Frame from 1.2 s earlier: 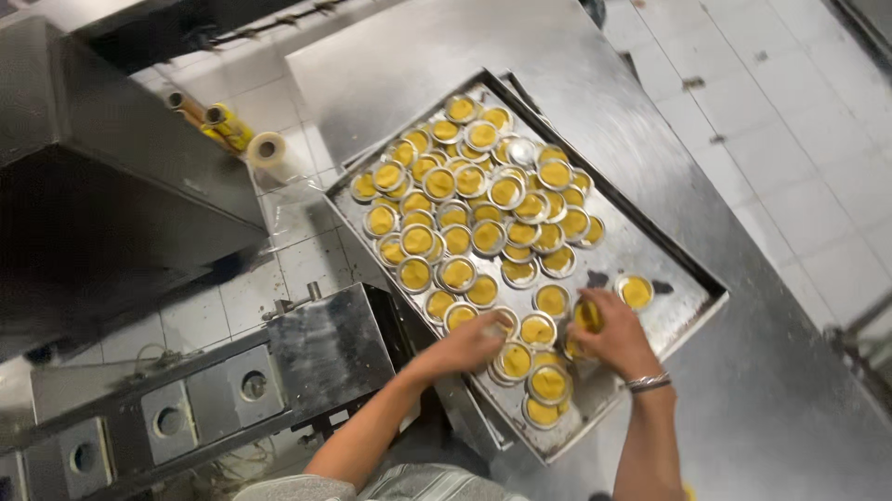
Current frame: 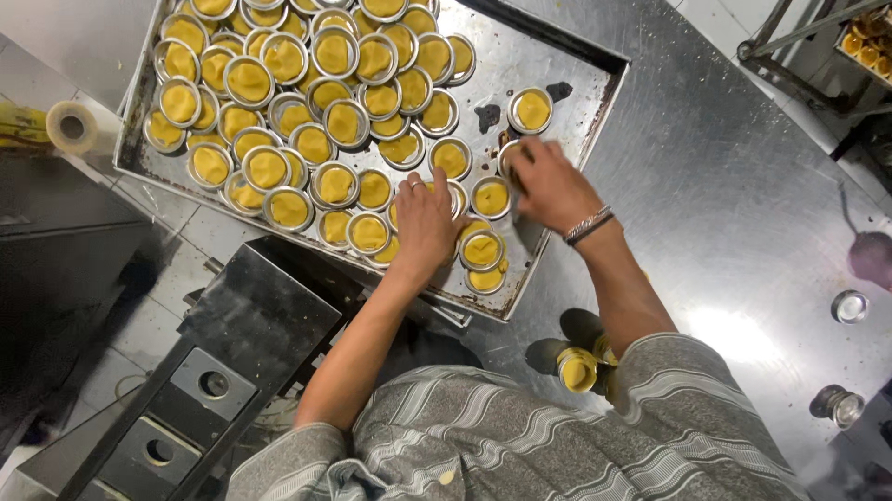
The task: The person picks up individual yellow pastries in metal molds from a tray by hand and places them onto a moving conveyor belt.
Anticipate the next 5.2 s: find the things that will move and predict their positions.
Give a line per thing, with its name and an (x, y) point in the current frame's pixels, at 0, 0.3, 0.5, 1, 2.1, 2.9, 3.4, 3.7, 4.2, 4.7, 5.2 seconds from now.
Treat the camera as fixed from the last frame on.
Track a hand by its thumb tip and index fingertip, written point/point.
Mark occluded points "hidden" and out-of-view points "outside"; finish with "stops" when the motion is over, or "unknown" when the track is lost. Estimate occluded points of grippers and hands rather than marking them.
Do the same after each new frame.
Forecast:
stack of metal pastry molds: (443, 199) (436, 196) (442, 202) (436, 144) (346, 221) (438, 239) (441, 256) (446, 255) (394, 219) (341, 250) (303, 375)
stack of metal pastry molds: (513, 160) (512, 151) (537, 130) (512, 153) (534, 197) (504, 222) (515, 219) (539, 190) (466, 231) (442, 226) (419, 215)
left hand: (469, 229)/(437, 177) (471, 217)/(432, 173) (469, 214)/(431, 177) (467, 180)/(466, 142) (379, 264)/(370, 192) (449, 272)/(443, 220) (450, 287)/(450, 241) (467, 286)/(456, 238) (416, 243)/(399, 192) (351, 263)/(351, 220) (263, 407)/(314, 340)
right hand: (527, 204)/(507, 167) (528, 195)/(504, 160) (541, 166)/(527, 119) (517, 191)/(503, 142) (534, 216)/(511, 178) (481, 251)/(488, 209) (503, 224)/(496, 193) (515, 198)/(529, 168) (469, 266)/(458, 222) (433, 250)/(434, 205) (406, 241)/(421, 188)

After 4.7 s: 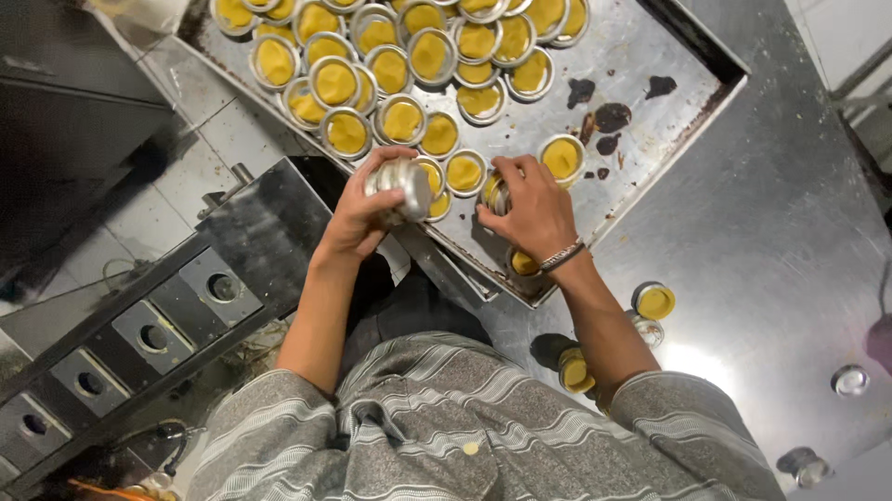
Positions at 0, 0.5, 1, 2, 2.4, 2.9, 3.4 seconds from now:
stack of metal pastry molds: (400, 188) (320, 304) (144, 396) (22, 429) (6, 444) outside (26, 426)
stack of metal pastry molds: (498, 192) (478, 175) (442, 183) (49, 389) (51, 395) (94, 355) (138, 342)
left hand: (410, 204)/(415, 159) (275, 326)/(337, 272) (118, 419)/(135, 368) (35, 424)/(11, 432) (43, 446)/outside (24, 449)/outside (52, 425)/(8, 426)
right hand: (481, 215)/(496, 168) (457, 198)/(489, 146) (446, 163)/(432, 145) (72, 411)/(55, 405) (88, 408)/(49, 401) (116, 378)/(83, 344) (145, 366)/(134, 326)

